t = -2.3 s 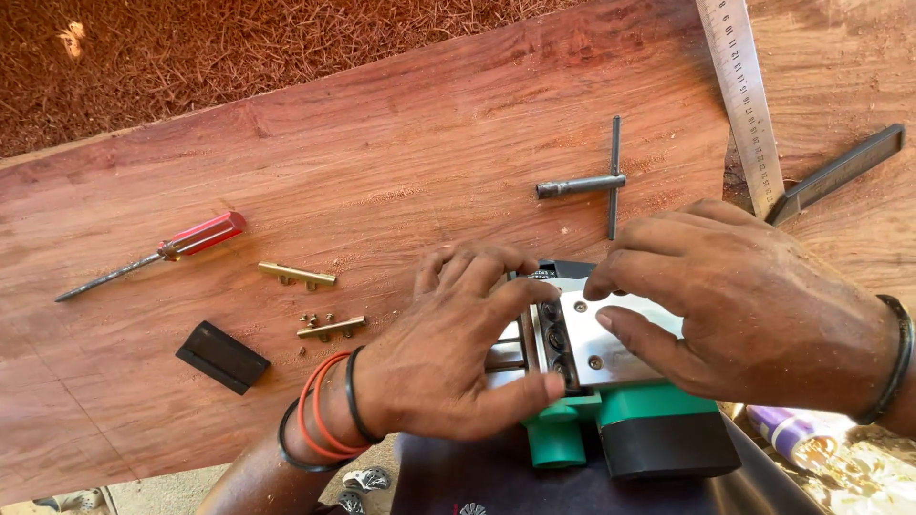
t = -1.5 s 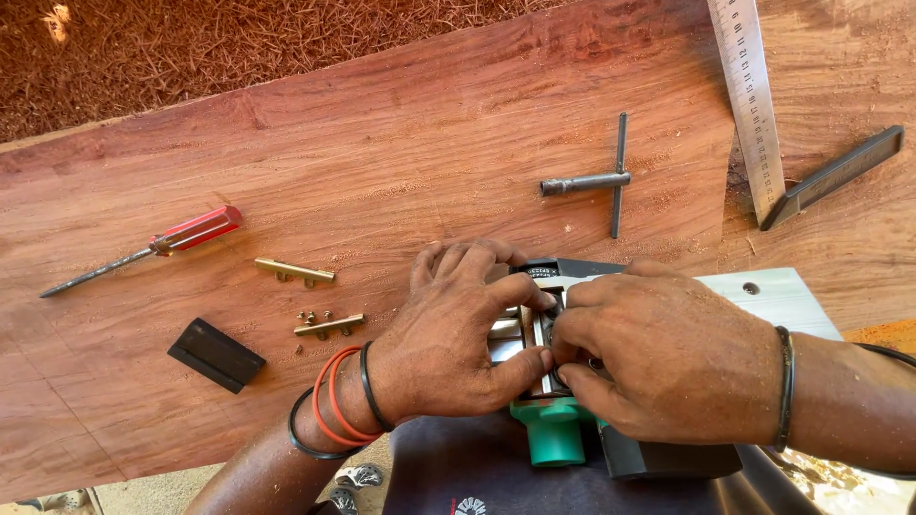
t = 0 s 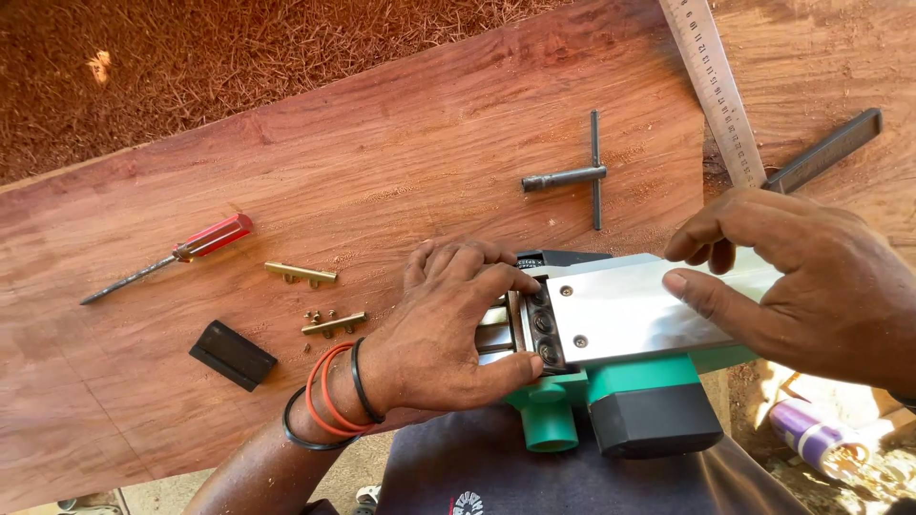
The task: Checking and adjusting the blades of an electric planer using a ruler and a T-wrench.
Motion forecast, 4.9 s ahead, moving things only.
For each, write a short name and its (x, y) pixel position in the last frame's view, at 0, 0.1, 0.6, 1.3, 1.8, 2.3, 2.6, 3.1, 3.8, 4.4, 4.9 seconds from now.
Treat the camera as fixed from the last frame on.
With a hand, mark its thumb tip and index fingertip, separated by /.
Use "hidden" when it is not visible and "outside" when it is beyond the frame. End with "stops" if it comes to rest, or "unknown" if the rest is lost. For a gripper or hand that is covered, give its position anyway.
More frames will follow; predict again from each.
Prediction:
steel try square ruler with black handle: (716, 86) (716, 86) (716, 86) (714, 48) (799, 69) (603, 285) (598, 275) (591, 277) stops
green electric planer: (608, 336) (611, 338) (621, 345) (615, 361) (605, 373) (592, 365) (592, 365) (584, 366) stops
left hand: (528, 371)/(525, 288) (529, 372)/(525, 292) (531, 376)/(532, 297) (513, 410)/(500, 388) (524, 411)/(504, 383) (543, 402)/(516, 365) (544, 413)/(517, 369) (534, 403)/(517, 365) stops
right hand: (672, 290)/(681, 260) (675, 287)/(697, 262) (765, 139)/(821, 100) (726, 102)/(733, 80) (791, 109)/(791, 81) (642, 243)/(622, 197) (640, 242)/(629, 207) (637, 239)/(628, 205) (642, 239)/(625, 206) (642, 233)/(629, 201) (642, 232)/(626, 197)

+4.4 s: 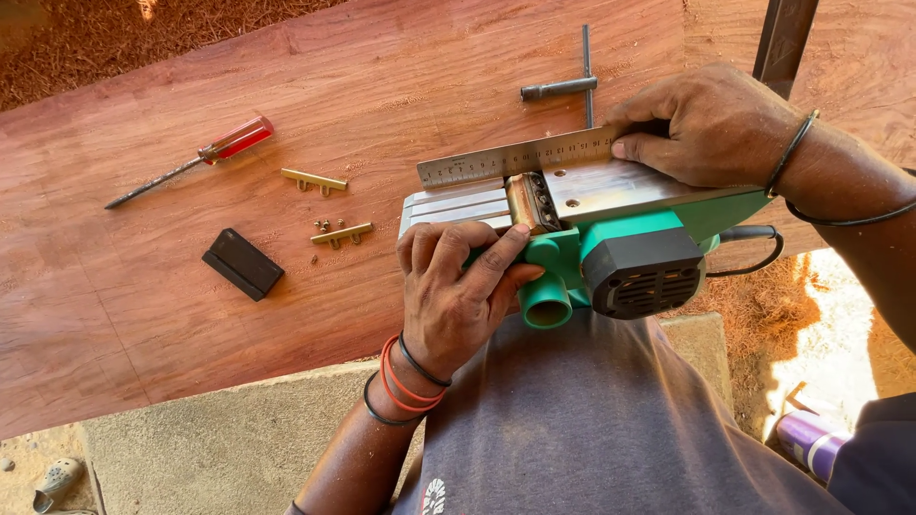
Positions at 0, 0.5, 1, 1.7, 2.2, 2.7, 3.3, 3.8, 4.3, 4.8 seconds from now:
steel try square ruler with black handle: (587, 146) (586, 142) (587, 140) (584, 138) (585, 138) (584, 137) (584, 135) (583, 135) (594, 137) (605, 173)
green electric planer: (581, 226) (581, 226) (575, 223) (568, 223) (569, 223) (575, 222) (576, 222) (571, 222) (564, 220) (569, 227)
right hand: (624, 152)/(612, 130) (624, 149)/(609, 126) (626, 147)/(611, 126) (623, 144)/(610, 120) (624, 143)/(611, 120) (623, 140)/(607, 123) (619, 141)/(604, 121) (623, 140)/(609, 116) (643, 145)/(637, 116) (652, 182)/(641, 147)

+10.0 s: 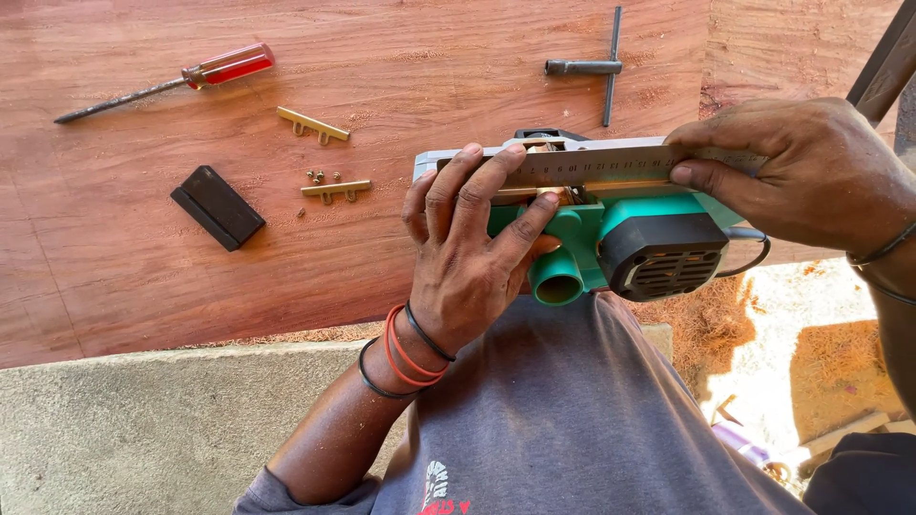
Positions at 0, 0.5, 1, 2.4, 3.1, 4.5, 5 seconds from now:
steel try square ruler with black handle: (637, 163) (636, 164) (634, 165) (633, 166) (635, 169) (639, 168) (635, 134)
right hand: (679, 179)/(675, 148) (678, 182)/(673, 148) (679, 182)/(672, 146) (679, 182)/(674, 147) (678, 182)/(672, 151) (680, 182)/(673, 153) (677, 151)/(674, 126)

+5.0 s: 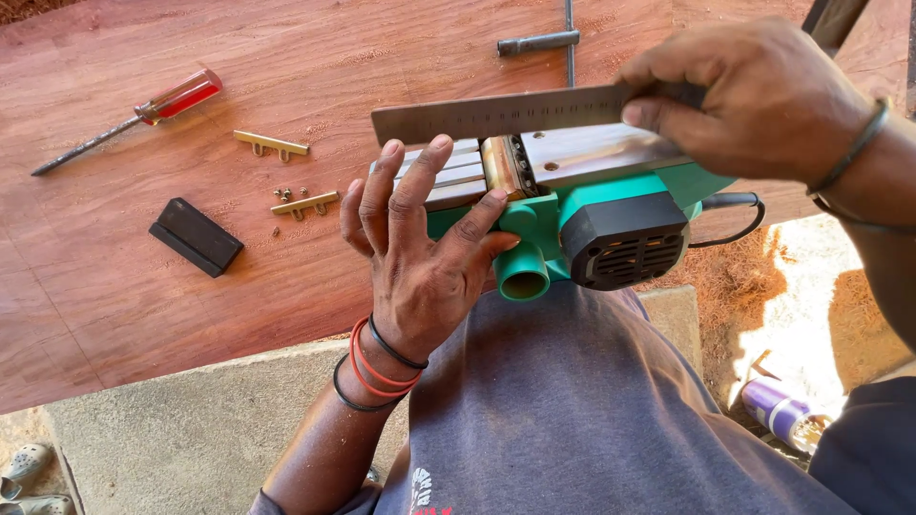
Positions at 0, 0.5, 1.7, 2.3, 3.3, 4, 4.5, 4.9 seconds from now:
steel try square ruler with black handle: (590, 106) (580, 106) (570, 108) (567, 109) (566, 112) (557, 117) (563, 115) (568, 112)
right hand: (635, 118)/(631, 92) (622, 115)/(613, 87) (620, 116)/(607, 86) (620, 115)/(609, 88) (617, 113)/(602, 88) stops

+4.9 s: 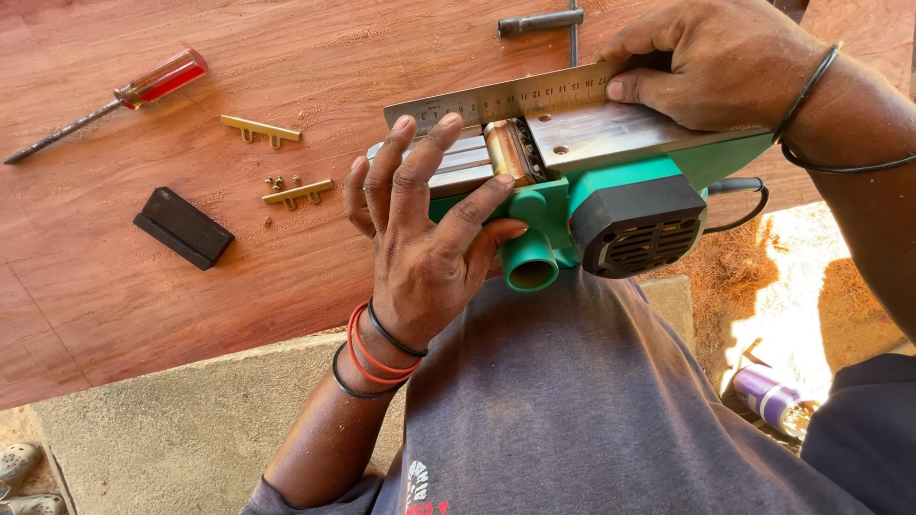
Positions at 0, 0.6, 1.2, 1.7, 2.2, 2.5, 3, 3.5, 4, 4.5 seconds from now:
steel try square ruler with black handle: (577, 86) (573, 85) (580, 86) (584, 81) outside outside outside stops
green electric planer: (570, 180) (567, 179) (569, 181) (569, 179) (573, 178) (573, 185) (579, 166) (576, 157) (576, 163) (580, 168)
metal T-wrench: (557, 20) (557, 20) (557, 20) (557, 20) (557, 20) (557, 20) (557, 20) (564, 37) (568, 79) (574, 112)
left hand: (524, 226)/(511, 182) (518, 222)/(515, 177) (521, 225)/(508, 185) (522, 225)/(509, 182) (521, 225)/(505, 176) (521, 229)/(503, 183) (523, 227)/(511, 187) (524, 229)/(497, 168) (520, 249)/(532, 153) (515, 244)/(536, 166)
right hand: (619, 93)/(606, 70) (617, 91)/(606, 65) (617, 94)/(608, 63) (619, 91)/(604, 67) outside outside outside (600, 61)/(562, 57) (587, 82)/(572, 50) (605, 121)/(582, 96)

